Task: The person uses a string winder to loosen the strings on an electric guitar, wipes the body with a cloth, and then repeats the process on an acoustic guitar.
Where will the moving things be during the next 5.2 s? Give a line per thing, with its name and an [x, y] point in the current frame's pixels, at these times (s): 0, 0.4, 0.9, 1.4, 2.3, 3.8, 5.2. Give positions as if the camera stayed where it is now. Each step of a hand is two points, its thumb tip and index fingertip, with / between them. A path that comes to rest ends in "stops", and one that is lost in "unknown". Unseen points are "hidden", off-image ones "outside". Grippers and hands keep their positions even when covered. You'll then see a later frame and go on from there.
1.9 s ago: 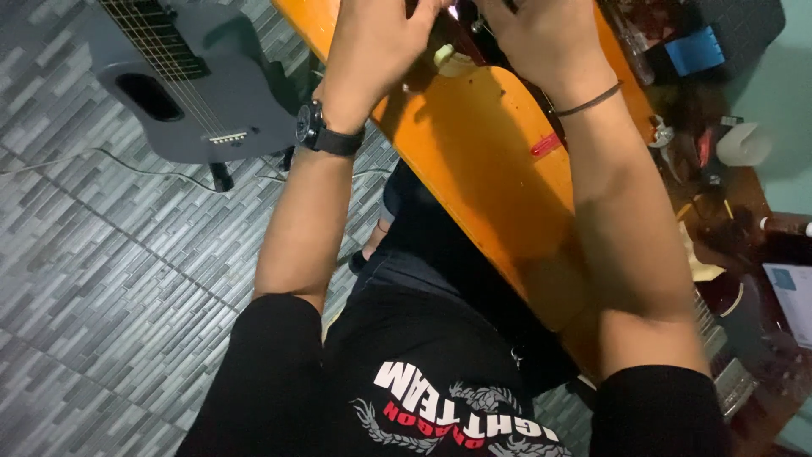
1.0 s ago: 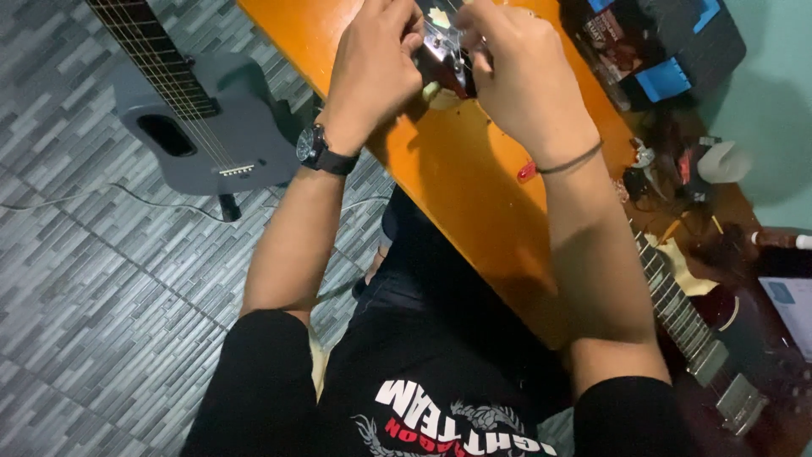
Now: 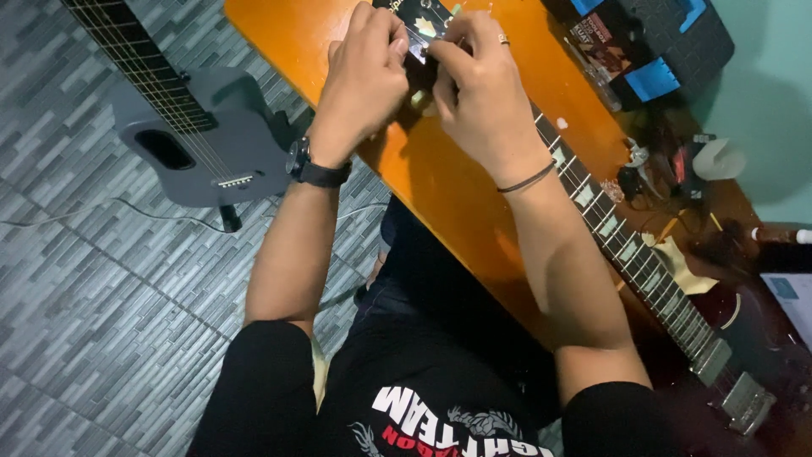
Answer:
red string winder: [519, 177] [519, 177] [519, 177] hidden hidden hidden [386, 97]
left hand: [387, 52]/[395, 55] [412, 42]/[412, 42] [425, 43]/[425, 46] [424, 42]/[425, 47] [419, 40]/[416, 51] [513, 173]/[523, 171] [385, 95]/[374, 92]
right hand: [446, 67]/[436, 53] [441, 76]/[435, 54] [513, 101]/[510, 78] [531, 139]/[534, 149] [528, 127]/[514, 120] [433, 47]/[438, 49] [445, 48]/[437, 52]

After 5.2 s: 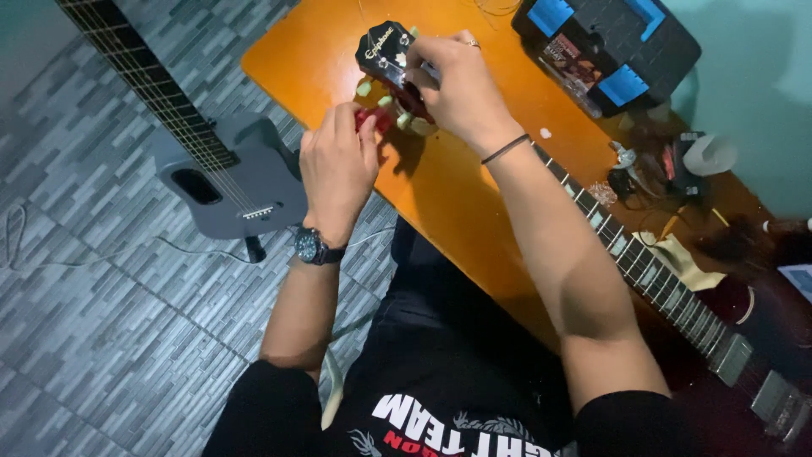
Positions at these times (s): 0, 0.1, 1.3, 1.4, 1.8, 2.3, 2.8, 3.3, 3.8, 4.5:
red string winder: [372, 119] [368, 121] [362, 122] [355, 122] [366, 131] [357, 117] [368, 132] [372, 131] [372, 130] [359, 115]
left hand: [371, 118]/[361, 116] [365, 119]/[355, 119] [346, 123]/[340, 120] [342, 126]/[332, 124] [365, 154]/[359, 152] [337, 115]/[335, 122] [357, 149]/[360, 145] [370, 150]/[372, 150] [371, 158]/[373, 154] [337, 123]/[342, 122]
right hand: [421, 75]/[414, 79] [421, 78]/[412, 77] [403, 91]/[397, 93] [403, 90]/[396, 91] [406, 85]/[398, 85] [405, 84]/[401, 85] [401, 85]/[402, 85] stops

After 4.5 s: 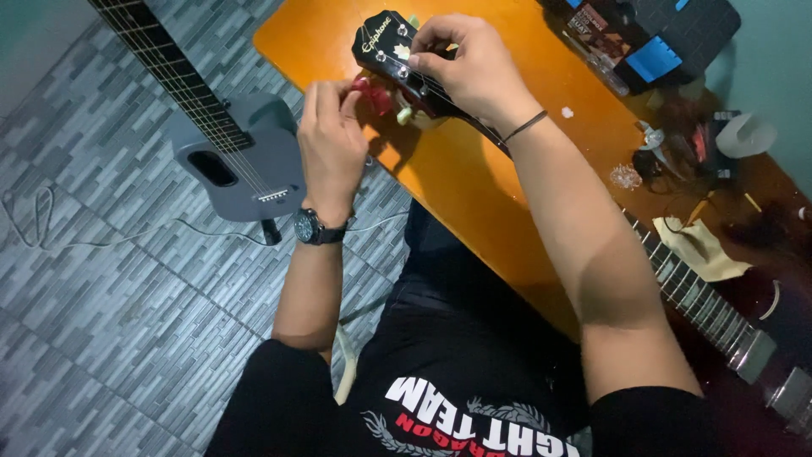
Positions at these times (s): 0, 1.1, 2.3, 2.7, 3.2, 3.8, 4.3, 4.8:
red string winder: [373, 94] [375, 98] [376, 97] [381, 110] [383, 101] [384, 99] [386, 99] [363, 106]
left hand: [350, 102]/[355, 101] [357, 104]/[359, 107] [357, 104]/[358, 104] [372, 128]/[374, 127] [368, 105]/[367, 105] [369, 106]/[371, 108] [364, 100]/[363, 100] [359, 102]/[358, 97]
right hand: [413, 61]/[416, 63] [411, 62]/[416, 63] [438, 34]/[434, 25] [515, 136]/[513, 105] [522, 132]/[516, 104] [522, 137]/[515, 104] [527, 137]/[516, 106] [615, 216]/[599, 199]

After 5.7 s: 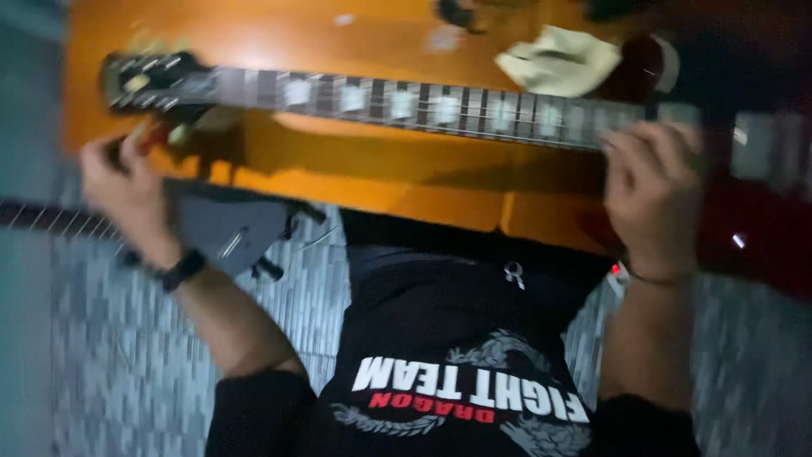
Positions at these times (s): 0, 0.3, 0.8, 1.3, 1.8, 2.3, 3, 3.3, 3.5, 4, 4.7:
red string winder: [151, 135] [153, 141] [155, 142] [142, 146] [153, 145] [157, 148] [153, 143] [146, 145] [143, 151] [153, 142] [438, 139]
left hand: [124, 142]/[122, 140] [151, 148]/[155, 149] [159, 161]/[141, 156] [130, 149]/[116, 162] [135, 156]/[120, 165] [163, 160]/[151, 166] [160, 160]/[146, 164] [122, 158]/[112, 170] [131, 161]/[124, 177] [175, 160]/[153, 164] [458, 150]/[458, 159]
right hand: [612, 145]/[605, 135] [600, 146]/[600, 140] [573, 153]/[577, 140] [277, 143]/[245, 110] [269, 147]/[238, 112] [267, 148]/[238, 111] [268, 149]/[238, 111] [268, 148]/[240, 111] [265, 146]/[239, 109] [267, 146]/[239, 110] [610, 158]/[613, 142]

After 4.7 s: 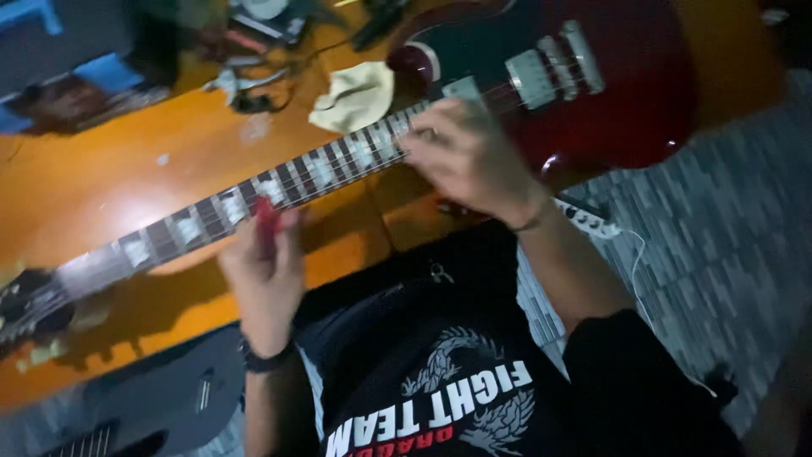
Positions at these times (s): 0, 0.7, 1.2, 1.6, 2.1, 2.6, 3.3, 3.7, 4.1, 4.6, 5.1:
red string winder: [266, 222] hidden hidden [491, 88] [130, 320] [34, 392] [18, 392] [15, 379] [46, 359] [25, 369] [11, 376]
left hand: [290, 220]/[296, 226] [536, 70]/[547, 66] [538, 75]/[539, 67] [483, 103]/[493, 73] [129, 334]/[123, 335] [37, 391]/[24, 391] [11, 397]/[1, 396] [5, 385]/outside [58, 371]/[56, 374] outside/[18, 396] outside/[4, 400]
right hand: [414, 154]/[406, 142] [602, 72]/[590, 60] [591, 72]/[583, 54] [601, 81]/[581, 68] [570, 96]/[548, 69] [179, 260]/[157, 254] [35, 342]/outside [57, 336]/outside [39, 339]/outside [50, 341]/outside [28, 351]/outside

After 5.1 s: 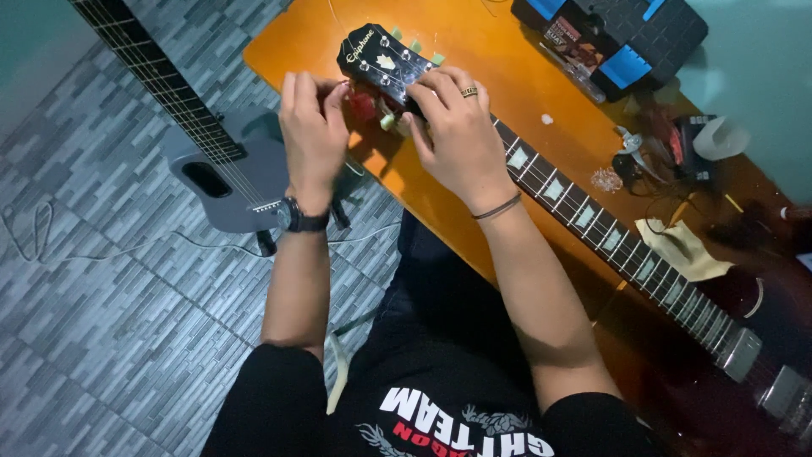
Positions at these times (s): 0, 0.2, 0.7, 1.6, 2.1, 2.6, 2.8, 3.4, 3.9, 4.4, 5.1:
red string winder: [359, 102] [364, 117] [364, 102] [364, 104] [372, 113] [328, 121] [345, 122] [368, 102] [365, 105] [366, 114] [646, 131]
left hand: [340, 88]/[335, 104] [352, 127]/[348, 134] [340, 88]/[335, 101] [339, 92]/[335, 104] [377, 136]/[373, 144] [305, 111]/[301, 113] [330, 121]/[332, 114] [349, 105]/[353, 96] [345, 107]/[337, 119] [358, 133]/[354, 135] [561, 186]/[563, 150]
right hand: [407, 116]/[409, 91] [411, 112]/[411, 91] [474, 117]/[462, 84] [497, 134]/[486, 96] [499, 136]/[485, 96] [506, 137]/[484, 102] [503, 136]/[482, 99] [499, 133]/[487, 96] [498, 131]/[485, 96] [496, 129]/[488, 94] [677, 128]/[681, 112]

